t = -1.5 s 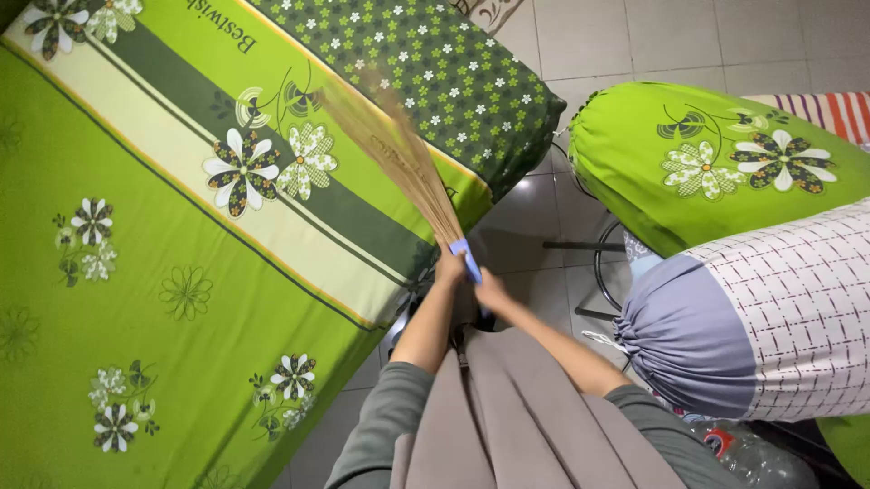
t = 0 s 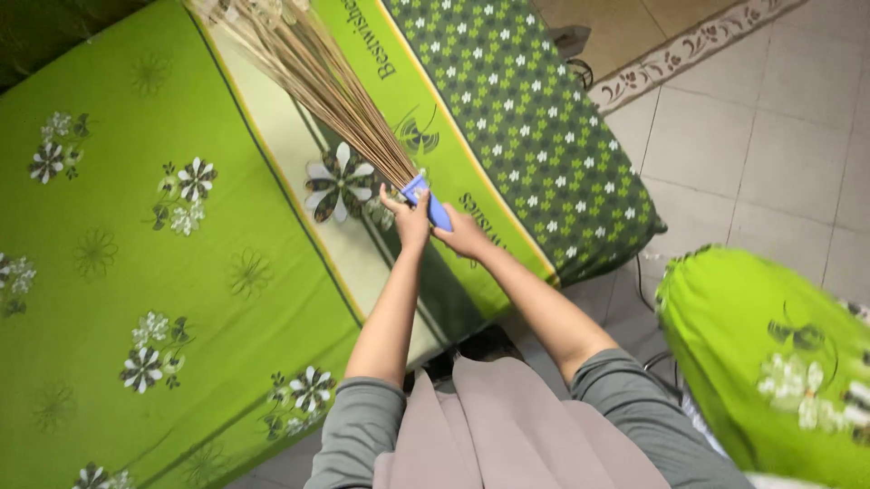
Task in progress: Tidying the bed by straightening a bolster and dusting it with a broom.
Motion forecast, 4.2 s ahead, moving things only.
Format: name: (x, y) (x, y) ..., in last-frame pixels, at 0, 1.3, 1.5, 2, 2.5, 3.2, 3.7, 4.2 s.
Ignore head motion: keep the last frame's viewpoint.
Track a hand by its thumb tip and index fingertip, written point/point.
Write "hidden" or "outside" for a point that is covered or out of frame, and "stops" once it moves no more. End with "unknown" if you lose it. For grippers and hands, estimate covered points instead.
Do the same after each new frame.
stick broom with blue handle: (351, 120) (515, 40) (518, 5) (413, 86) (463, 108) stops
left hand: (427, 189)/(382, 184) (505, 156)/(494, 123) (516, 141)/(498, 103) (460, 200)/(433, 175) (451, 213)/(426, 186) (628, 252)/(628, 205) (782, 421)/(781, 331) (729, 371)/(701, 305)
right hand: (433, 230)/(439, 209) (487, 182)/(481, 179) (492, 170)/(496, 165) (465, 224)/(477, 205) (505, 228)/(518, 209) (656, 273)/(693, 258) outside outside

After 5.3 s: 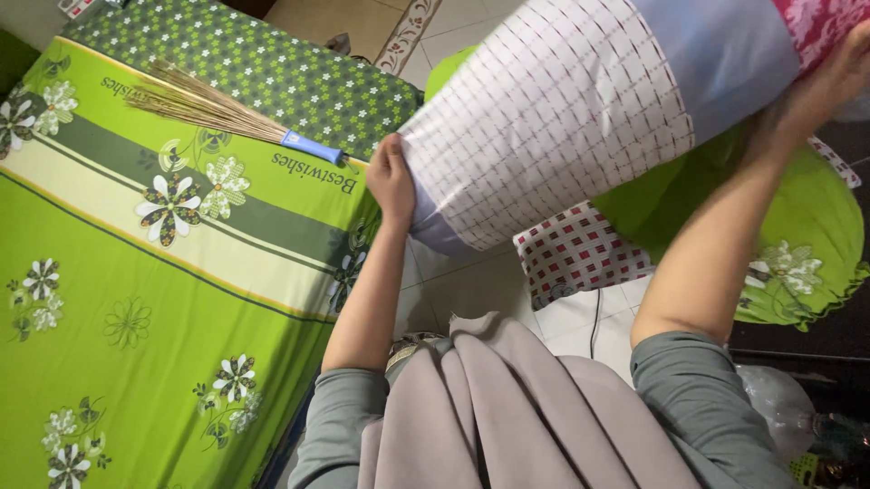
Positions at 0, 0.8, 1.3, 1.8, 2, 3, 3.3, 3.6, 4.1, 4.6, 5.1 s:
lavender, white and red patchwork bolster: (707, 68) (302, 187) (344, 267) (338, 267) (352, 268) (249, 280) (284, 301) (286, 299) (281, 301) (281, 305) (250, 299)
left hand: (393, 138)/(398, 135) (99, 351)/(108, 348) (169, 389)/(185, 387) (277, 285)/(256, 290) (280, 287)/(271, 299) (246, 207)/(218, 192) (306, 260)/(282, 242) (268, 253)/(244, 251) (308, 216)/(295, 205) (293, 231)/(270, 237) (266, 236)/(247, 246)
right hand: (866, 37)/(855, 4) (359, 178)/(376, 185) (373, 250)/(381, 252) (326, 202)/(320, 173) (360, 217)/(361, 201) (234, 175)/(222, 160) (335, 223)/(328, 200) (351, 168)/(351, 149) (317, 193)/(313, 172) (343, 184)/(353, 148) (350, 169)/(361, 161)

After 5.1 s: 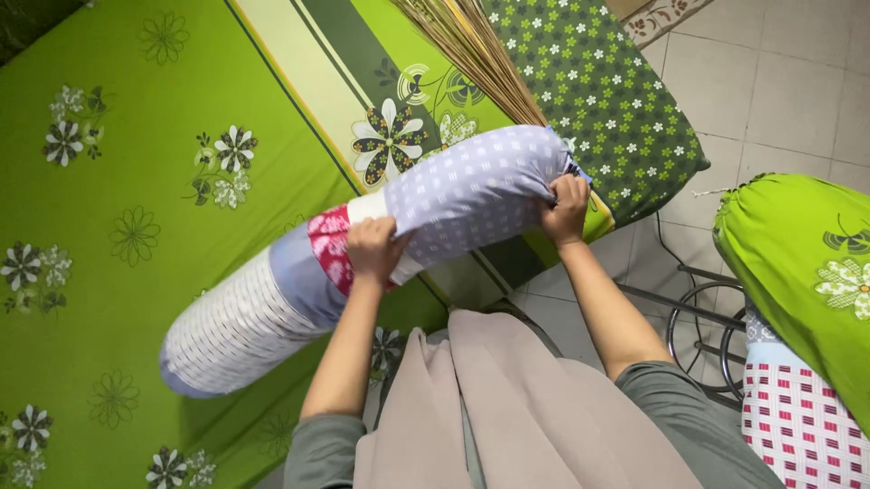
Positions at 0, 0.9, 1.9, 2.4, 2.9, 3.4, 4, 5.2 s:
stick broom with blue handle: (496, 79) (496, 79) (496, 79) (483, 99) stops
lavender, white and red patchwork bolster: (340, 255) (359, 267) (340, 261) (347, 262) (347, 257) (355, 251) (364, 268) (400, 226)
left hand: (418, 232)/(392, 233) (474, 217)/(460, 190) (497, 209)/(491, 197) (475, 223)/(474, 192) (420, 220)/(403, 200) (420, 191)/(403, 184) (354, 221)/(342, 245) (316, 244)/(291, 233)
right hand: (531, 193)/(550, 193) (563, 205)/(572, 192) (513, 212)/(513, 193) (550, 176)/(548, 168) (523, 183)/(526, 164) (473, 165)/(471, 155) (466, 177)/(473, 177) (431, 179)/(430, 157)

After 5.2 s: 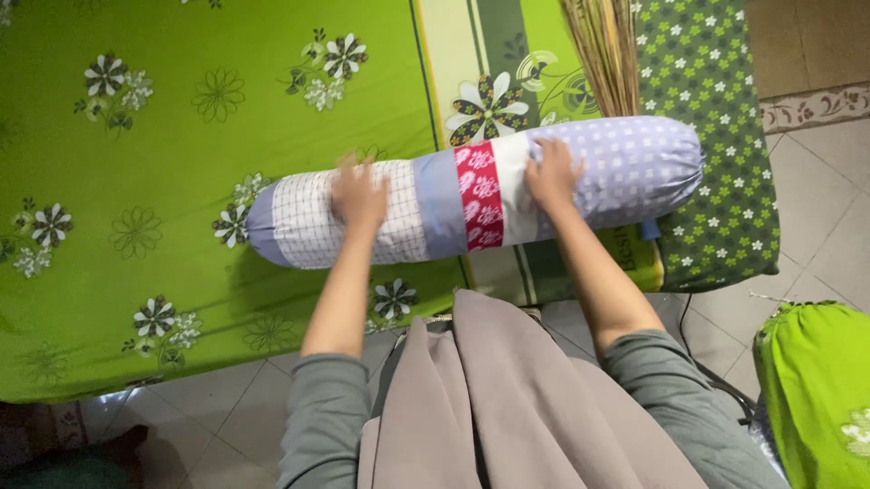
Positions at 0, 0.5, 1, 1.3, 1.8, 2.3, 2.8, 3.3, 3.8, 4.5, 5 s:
lavender, white and red patchwork bolster: (477, 196) (471, 207) (467, 199) (475, 210) (466, 218) (463, 214) (461, 209) (453, 206) (453, 211) (463, 231) (460, 184)
left hand: (388, 178)/(368, 156) (252, 248)/(237, 270) (380, 195)/(369, 178) (297, 198)/(280, 216) (331, 207)/(311, 195) (446, 203)/(435, 174) (485, 200)/(480, 171) (515, 182)/(508, 157) (518, 165)/(511, 157) (440, 180)/(427, 207) (452, 184)/(442, 187)
right hand: (529, 162)/(537, 140) (467, 193)/(469, 170) (406, 184)/(411, 176) (483, 161)/(489, 158) (492, 176)/(497, 167) (445, 189)/(447, 167) (524, 177)/(530, 160) (609, 148)/(610, 135) (554, 148)/(551, 145) (591, 155)/(595, 167) (603, 166)/(608, 175)

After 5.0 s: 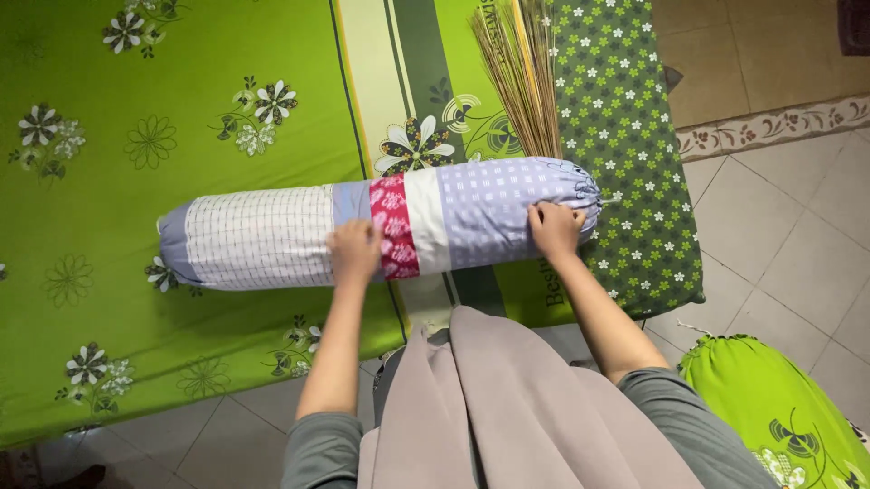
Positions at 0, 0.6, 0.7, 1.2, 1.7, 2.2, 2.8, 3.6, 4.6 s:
lavender, white and red patchwork bolster: (389, 227) (391, 244) (388, 248) (397, 255) (395, 245) (394, 252) (387, 257) (397, 247) (392, 251)
left hand: (379, 228)/(372, 230) (433, 229)/(417, 202) (447, 226)/(432, 201) (514, 228)/(504, 198) (480, 224)/(465, 195) (498, 226)/(493, 197) (387, 233)/(365, 214) (266, 259)/(242, 235) (215, 244)/(190, 231)
right hand: (530, 206)/(535, 215) (540, 203)/(546, 183) (543, 204)/(547, 187) (544, 208)/(557, 191) (570, 197)/(580, 189) (521, 209)/(523, 193) (526, 216)/(535, 195) (431, 245)/(431, 220) (358, 245)/(364, 224)

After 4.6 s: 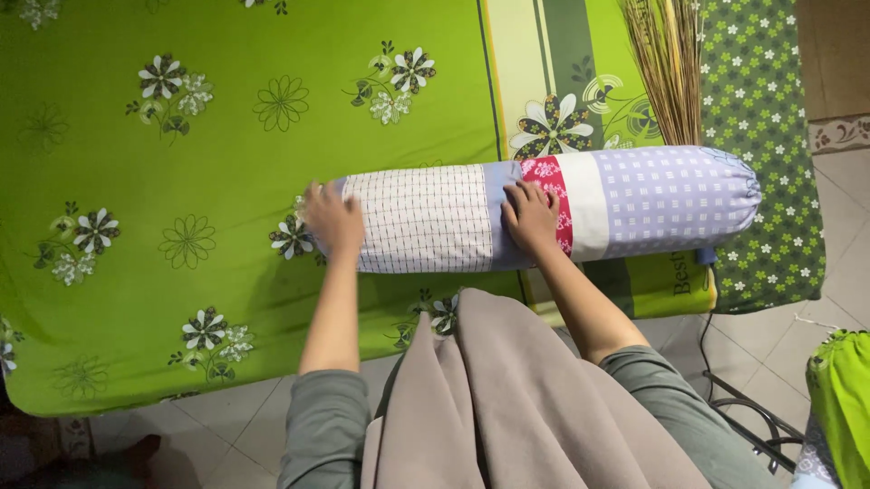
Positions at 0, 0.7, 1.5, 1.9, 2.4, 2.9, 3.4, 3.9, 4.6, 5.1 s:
lavender, white and red patchwork bolster: (541, 211) (536, 213) (545, 226) (530, 193) (522, 211) (519, 218) (519, 205) (522, 213) (522, 235) (531, 243)
left hand: (352, 196)/(328, 181) (415, 187)/(399, 171) (393, 199)/(391, 222) (376, 201)/(376, 213) (455, 213)/(438, 187) (385, 218)/(364, 196) (425, 190)/(415, 169) (324, 203)/(310, 186) (390, 211)/(367, 204) (374, 213)/(374, 226)
right hand: (503, 203)/(508, 182) (558, 183)/(564, 165) (577, 172)/(584, 177) (584, 198)/(589, 201) (500, 212)/(510, 192) (516, 213)/(521, 203) (451, 192)/(449, 172) (455, 206)/(451, 188) (516, 197)/(535, 189) (562, 199)/(559, 213)

